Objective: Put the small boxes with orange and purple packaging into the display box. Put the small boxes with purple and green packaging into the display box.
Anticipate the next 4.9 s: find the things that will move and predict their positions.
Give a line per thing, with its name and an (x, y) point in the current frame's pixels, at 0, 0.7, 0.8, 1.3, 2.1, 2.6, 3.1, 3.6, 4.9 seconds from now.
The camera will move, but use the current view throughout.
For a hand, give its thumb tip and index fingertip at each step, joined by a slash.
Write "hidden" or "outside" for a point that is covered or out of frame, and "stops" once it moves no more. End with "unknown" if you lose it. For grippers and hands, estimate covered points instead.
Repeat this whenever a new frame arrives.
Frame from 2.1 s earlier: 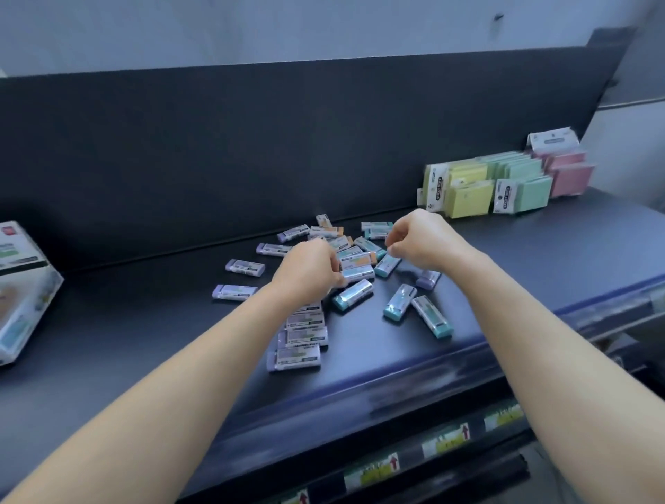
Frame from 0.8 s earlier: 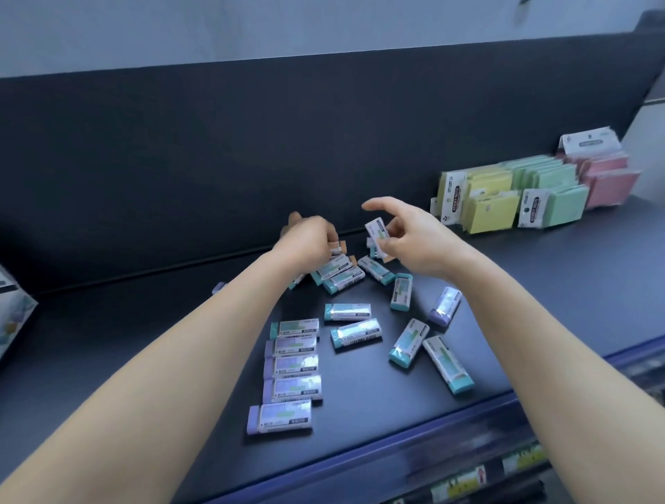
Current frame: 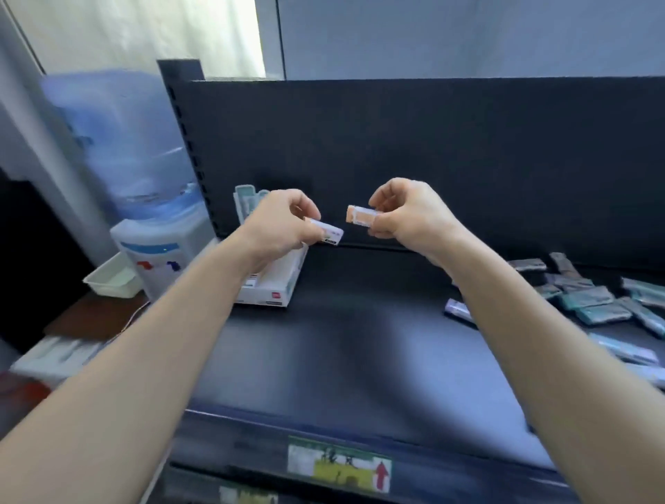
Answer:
small orange-ended eraser box: (364, 216) (245, 258) (245, 263) (238, 270) stops
small orange-ended eraser box: (324, 231) (225, 272) (226, 272) (225, 275) (232, 282) stops
small purple-ended eraser box: (461, 312) (461, 312) (461, 312) (461, 312) (461, 312) (461, 312) (475, 316) (449, 298) (253, 232)
small green-ended eraser box: (552, 344) (552, 344) (552, 344) (552, 344) (552, 344) (552, 344) (552, 344) (510, 310) (281, 224)
left hand: (321, 236)/(320, 224) (227, 276)/(216, 264) (228, 277)/(216, 266) (227, 277)/(218, 269) (240, 243)/(247, 244) (418, 295)/(424, 297) (473, 317)/(470, 309) (450, 312)/(441, 297) (251, 239)/(254, 228)
right hand: (367, 220)/(369, 211) (258, 261)/(252, 256) (260, 263)/(250, 260) (247, 273)/(249, 268) (283, 248)/(283, 247) (510, 295)/(492, 292) (564, 340)/(551, 330) (521, 309)/(519, 312) (288, 227)/(276, 212)

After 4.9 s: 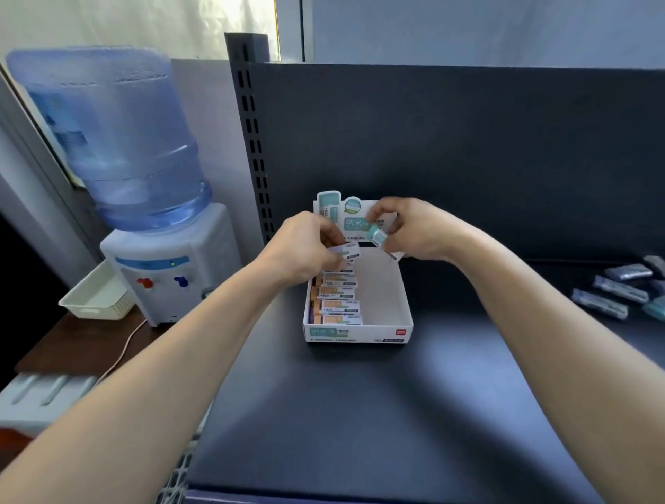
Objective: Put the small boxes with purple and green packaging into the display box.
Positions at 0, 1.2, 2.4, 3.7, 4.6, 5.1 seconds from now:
small purple-ended eraser box: (344, 251) (346, 259) (380, 274) (380, 275) (386, 279) (389, 282)
small green-ended eraser box: (383, 242) (372, 258) (378, 265) stops
left hand: (346, 261)/(345, 247) (344, 268)/(345, 251) (384, 271)/(357, 270) (376, 278)/(364, 260) (496, 267)/(493, 264) (600, 301)/(589, 281)
right hand: (386, 244)/(366, 226) (385, 254)/(382, 245) (420, 240)/(412, 246) (408, 270)/(400, 270) (577, 261)/(567, 267) outside

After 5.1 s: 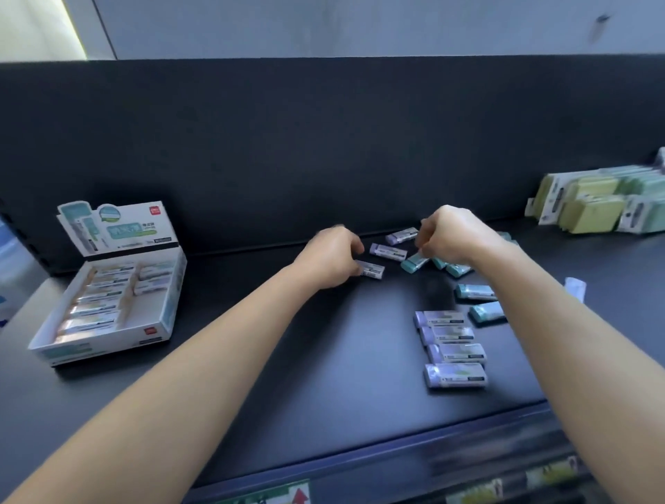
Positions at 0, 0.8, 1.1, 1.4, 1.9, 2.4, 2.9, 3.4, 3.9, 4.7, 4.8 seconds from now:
small purple-ended eraser box: (368, 269) (359, 288) (346, 286) (346, 290) (226, 270) (137, 286) (141, 296) (144, 302) (140, 308) stops
small purple-ended eraser box: (388, 251) (388, 251) (388, 251) (386, 254) (311, 248) (187, 239) (151, 258) (136, 275) (128, 288) (134, 296) (134, 297)
left hand: (362, 266)/(360, 250) (367, 268)/(370, 272) (357, 284)/(339, 288) (342, 300)/(337, 294) (224, 284)/(222, 273) (125, 298)/(132, 285) (139, 300)/(136, 279) (135, 310)/(125, 280) (126, 304)/(110, 283) (161, 261)/(168, 254) (208, 261)/(213, 256)
right hand: (424, 251)/(415, 250) (396, 267)/(422, 255) (410, 270)/(428, 254) (394, 256)/(409, 254) (302, 242)/(292, 239) (202, 251)/(182, 238) (157, 263)/(159, 250) (149, 283)/(145, 270) (144, 290)/(149, 277) (218, 243)/(205, 241) (258, 241)/(247, 239)

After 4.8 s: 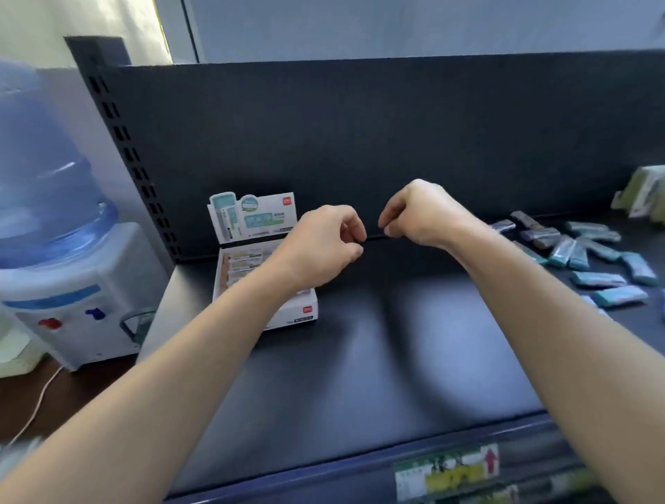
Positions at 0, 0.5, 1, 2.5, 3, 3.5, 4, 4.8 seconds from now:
small purple-ended eraser box: (573, 303) (573, 303) (581, 302) (279, 280) (288, 291) (289, 299) stops
small green-ended eraser box: (619, 296) (619, 296) (627, 299) (304, 245) (293, 266) (293, 273) (293, 273) (300, 290)
left hand: (358, 246)/(364, 241) (546, 286)/(548, 286) (567, 302)/(574, 297) (274, 283)/(267, 276) (293, 293)/(288, 299) (285, 300)/(285, 296) (283, 295)/(286, 292) (280, 307)/(280, 301)
right hand: (390, 229)/(378, 227) (627, 264)/(608, 268) (636, 299)/(624, 287) (327, 250)/(314, 238) (299, 271)/(295, 257) (297, 279)/(294, 264) (295, 277)/(293, 263) (301, 289)/(290, 293)

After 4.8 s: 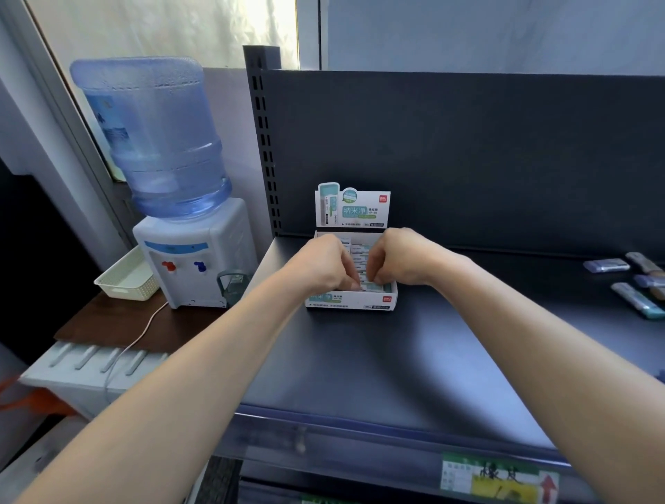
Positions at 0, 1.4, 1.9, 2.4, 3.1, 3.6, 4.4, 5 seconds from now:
small green-ended eraser box: outside outside outside outside (599, 285) (384, 233) (343, 235) (365, 243)
small green-ended eraser box: outside outside outside outside (533, 258) (423, 223) (367, 236) (373, 239)
left hand: (357, 289)/(358, 284) outside outside outside (591, 292)/(594, 283) (382, 233)/(384, 219) (334, 230)/(335, 221) (358, 243)/(350, 231)
right hand: (378, 278)/(367, 279) outside outside outside outside (439, 233)/(440, 222) (374, 232)/(373, 230) (390, 220)/(387, 224)

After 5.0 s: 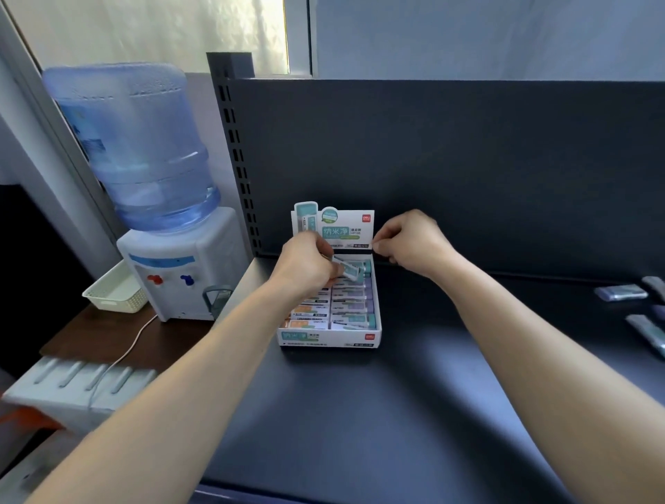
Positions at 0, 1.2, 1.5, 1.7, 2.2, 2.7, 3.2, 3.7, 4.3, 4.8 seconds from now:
small green-ended eraser box: (647, 333) (647, 333) (647, 333) (647, 333) (622, 349) (543, 326) (326, 285) (316, 281) (351, 294) (356, 306)
small green-ended eraser box: outside outside outside outside outside (612, 313) (372, 264) (341, 285) (361, 288) (361, 288)
left hand: (340, 269)/(331, 256) (494, 280)/(498, 282) (637, 330)/(640, 332) (655, 324)/outside (626, 354)/(633, 344) (548, 338)/(541, 325) (321, 297)/(321, 283) (309, 289)/(307, 274) (348, 297)/(349, 280) (349, 307)/(346, 298)
right hand: (376, 243)/(372, 247) (549, 289)/(539, 288) outside outside outside (606, 302)/(610, 304) (369, 269)/(363, 257) (354, 286)/(349, 276) (376, 252)/(366, 254) (374, 248)/(365, 251)

